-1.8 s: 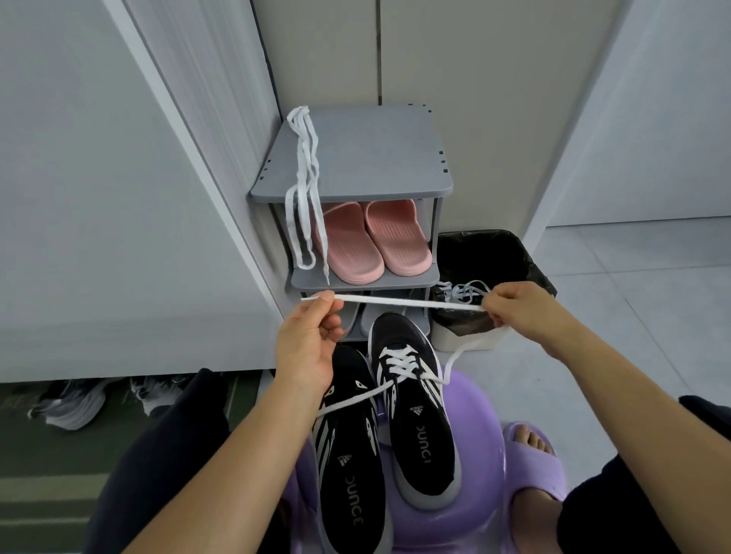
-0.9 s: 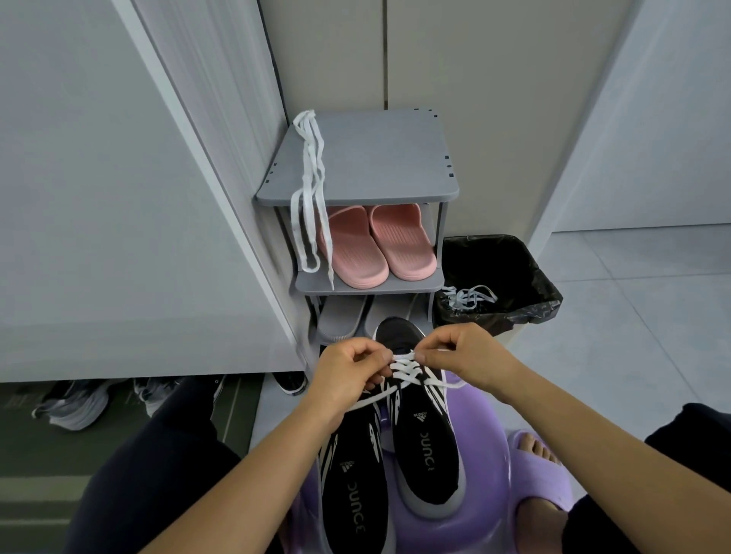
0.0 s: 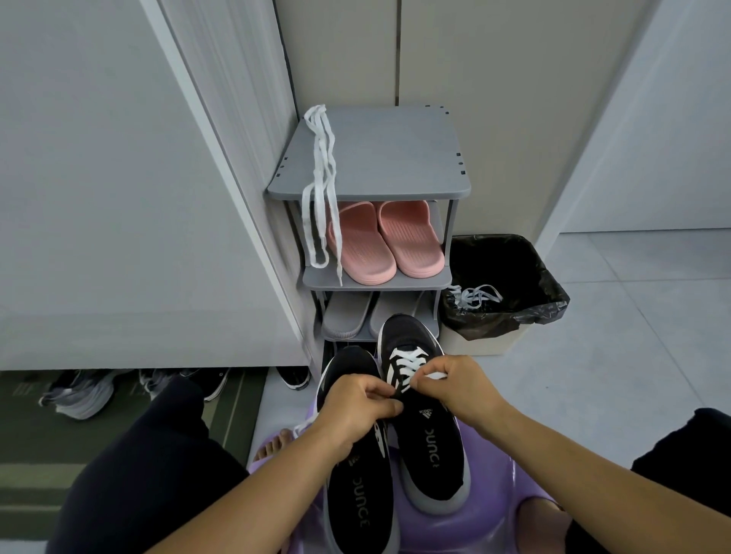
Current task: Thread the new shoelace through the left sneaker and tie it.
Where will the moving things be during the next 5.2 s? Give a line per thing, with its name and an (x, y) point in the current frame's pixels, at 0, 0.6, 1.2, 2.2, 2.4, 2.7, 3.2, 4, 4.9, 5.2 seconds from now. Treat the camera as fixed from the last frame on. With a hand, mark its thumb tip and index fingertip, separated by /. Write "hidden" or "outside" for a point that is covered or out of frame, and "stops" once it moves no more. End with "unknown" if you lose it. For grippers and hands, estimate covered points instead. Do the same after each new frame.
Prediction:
white shoelace: (408, 367) (408, 366) (406, 365) (404, 370) (394, 385) (408, 373) (404, 375) (407, 371) (398, 393) (412, 334)
left hand: (402, 404)/(396, 389) (400, 405)/(397, 391) (399, 403)/(396, 387) (372, 369)/(373, 368) (242, 305)/(252, 307) (380, 371)/(381, 362) (341, 355)/(340, 358) (375, 388)/(371, 388) (402, 341)/(408, 328) (423, 365)/(422, 355)
right hand: (409, 380)/(411, 385) (407, 380)/(411, 383) (406, 382)/(408, 386) (410, 392)/(412, 373) (431, 352)/(430, 345) (438, 365)/(436, 364) (444, 405)/(440, 391) (415, 390)/(419, 369) (384, 369)/(398, 365) (404, 306)/(410, 316)

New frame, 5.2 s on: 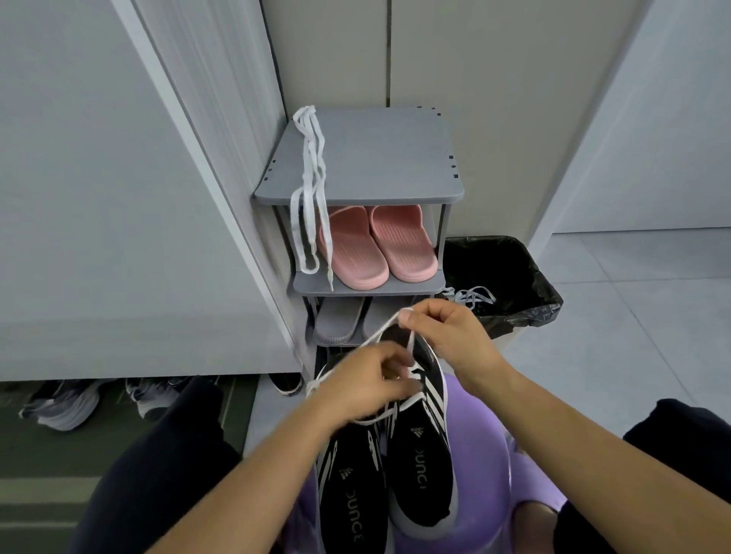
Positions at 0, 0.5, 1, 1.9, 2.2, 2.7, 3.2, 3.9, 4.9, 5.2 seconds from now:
white shoelace: (405, 343) (421, 333) (433, 325) (445, 333) (451, 346) (406, 379) (410, 368) (396, 361) (391, 367) (399, 378)
left hand: (417, 374)/(416, 364) (383, 366)/(379, 373) (367, 321)/(358, 306) (425, 324)/(424, 322) (420, 363)/(413, 359) (283, 245)/(279, 243) (428, 331)/(415, 293) (300, 342)/(291, 351) (373, 357)/(376, 332) (403, 358)/(401, 350)
right hand: (397, 313)/(403, 325) (507, 223)/(520, 236) (529, 231)/(550, 253) (490, 226)/(484, 254) (494, 225)/(489, 249) (500, 233)/(495, 257) (420, 264)/(416, 283) (488, 246)/(496, 267) (401, 338)/(399, 335) (396, 349)/(395, 350)

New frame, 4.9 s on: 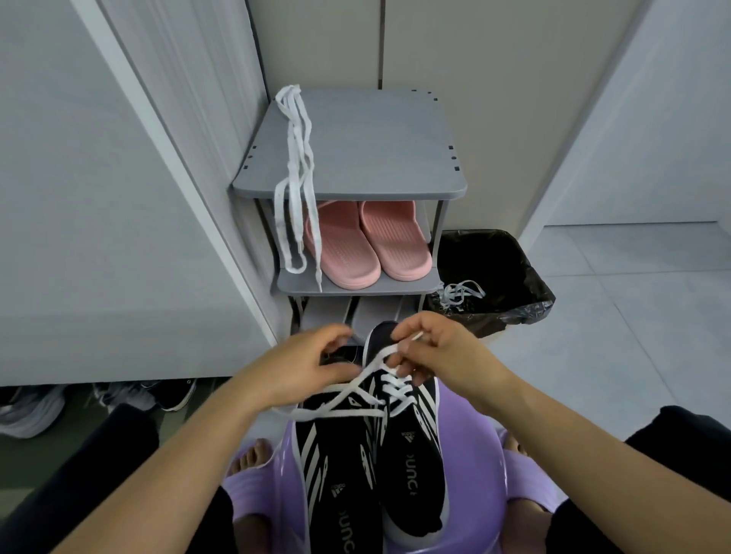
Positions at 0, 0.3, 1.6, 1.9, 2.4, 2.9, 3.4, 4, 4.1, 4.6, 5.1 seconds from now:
white shoelace: (386, 377) (396, 390) (394, 380) (395, 380) (396, 381) (397, 380) (398, 380) (404, 393) stops
left hand: (367, 367)/(369, 338) (399, 368)/(397, 359) (412, 408)/(413, 413) (411, 406)/(414, 413) (414, 407)/(417, 411) (416, 407)/(419, 414) (417, 403)/(422, 400) (403, 397)/(394, 364) (363, 366)/(367, 349) (347, 360)/(354, 362) (361, 380)/(357, 387)
right hand: (397, 346)/(395, 342) (392, 358)/(391, 359) (429, 422)/(426, 414) (425, 420)/(423, 413) (431, 419)/(428, 413) (426, 416)/(424, 414) (422, 405)/(425, 410) (490, 352)/(492, 341) (436, 387)/(431, 381) (506, 375)/(489, 355) (543, 377)/(530, 372)

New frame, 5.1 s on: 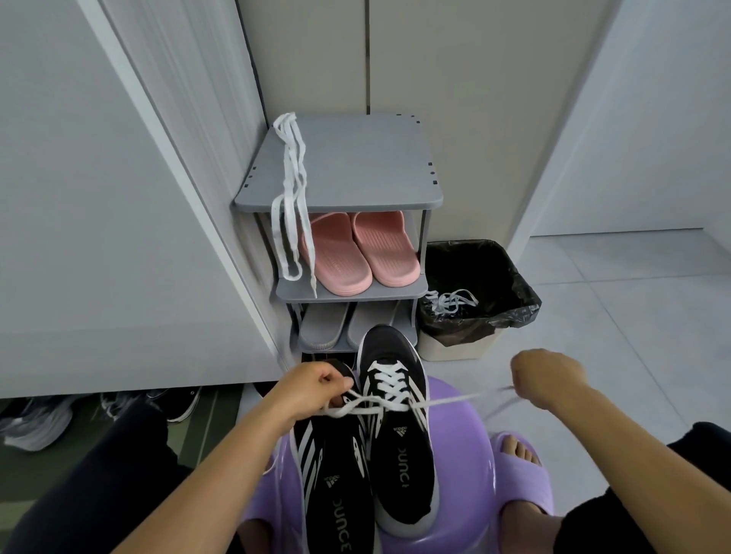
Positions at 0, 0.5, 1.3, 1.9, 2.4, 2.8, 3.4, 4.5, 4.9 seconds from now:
white shoelace: (392, 394) (391, 394) (391, 392) (393, 392) (408, 381) (389, 376) (386, 375) (390, 381) (391, 382)
left hand: (354, 378)/(351, 385) (354, 361)/(352, 394) (376, 407)/(374, 391) (369, 413)/(364, 415) (412, 400)/(412, 379) (388, 327)/(391, 329) (357, 314)/(353, 320) (371, 330)/(379, 327) (324, 310)/(325, 312)
right hand: (526, 374)/(514, 370) (455, 401)/(461, 401) (463, 418)/(465, 417) (456, 412)/(456, 406) (413, 355)/(412, 358) (387, 381)/(389, 373) (382, 351)/(374, 346) (398, 341)/(404, 342) (477, 335)/(469, 328)

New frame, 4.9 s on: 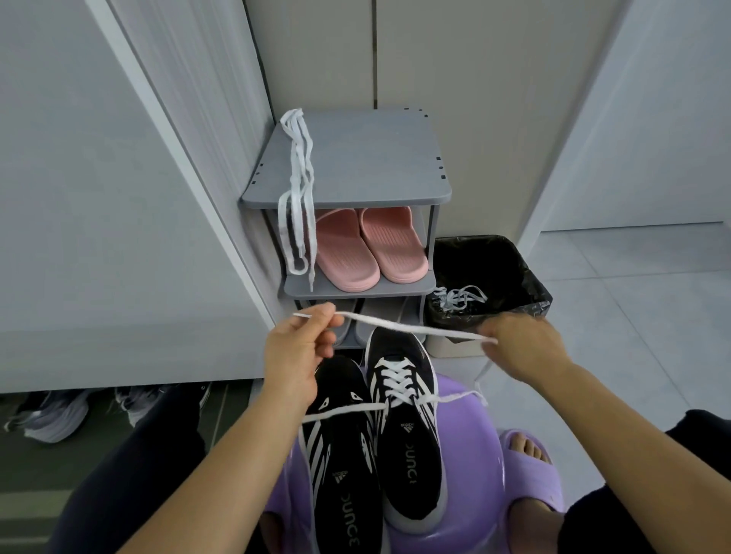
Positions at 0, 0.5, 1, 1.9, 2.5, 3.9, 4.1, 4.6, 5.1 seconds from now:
white shoelace: (399, 379) (398, 379) (395, 379) (390, 380) (391, 379) (394, 386) (394, 386) (384, 398) (388, 389)
left hand: (331, 307)/(333, 308) (375, 335)/(372, 342) (401, 389)/(377, 389) (385, 423)/(379, 412) (385, 418)/(378, 412) (378, 404)/(379, 390) (382, 401)/(380, 388) (239, 422)/(242, 422) (355, 421)/(358, 426)
right hand: (486, 332)/(478, 325) (398, 366)/(407, 367) (404, 385)/(406, 387) (392, 405)/(393, 410) (390, 407)/(389, 411) (404, 390)/(407, 394) (398, 389)/(406, 394) (393, 389)/(409, 397) (390, 396)/(402, 401)

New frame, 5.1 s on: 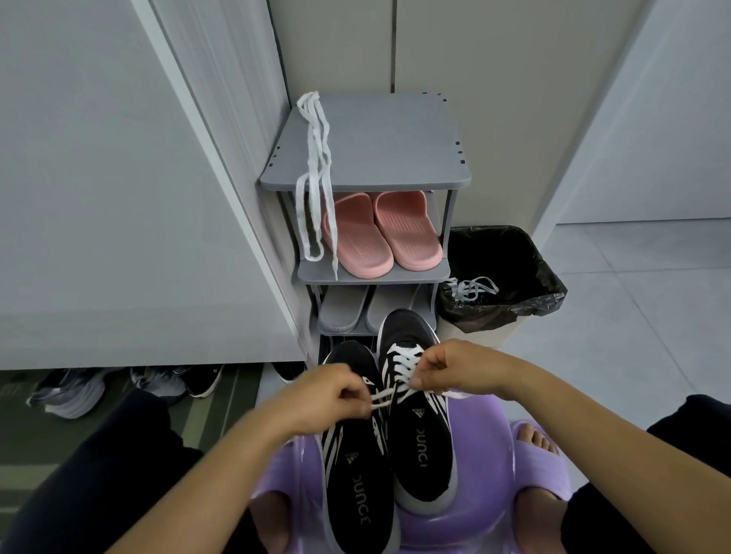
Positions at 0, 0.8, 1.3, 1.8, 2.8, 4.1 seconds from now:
white shoelace: (401, 374) (403, 372) (398, 382) (402, 379) (397, 338) (389, 370)
left hand: (368, 404)/(371, 409) (393, 390)/(391, 387) (376, 402)/(373, 389) (351, 412)/(345, 419) (424, 358)/(411, 362) (281, 286)/(273, 302)
right hand: (403, 381)/(414, 386) (404, 371)/(408, 376) (401, 363)/(397, 368) (429, 362)/(423, 366) (383, 300)/(387, 303) (427, 298)/(431, 300)

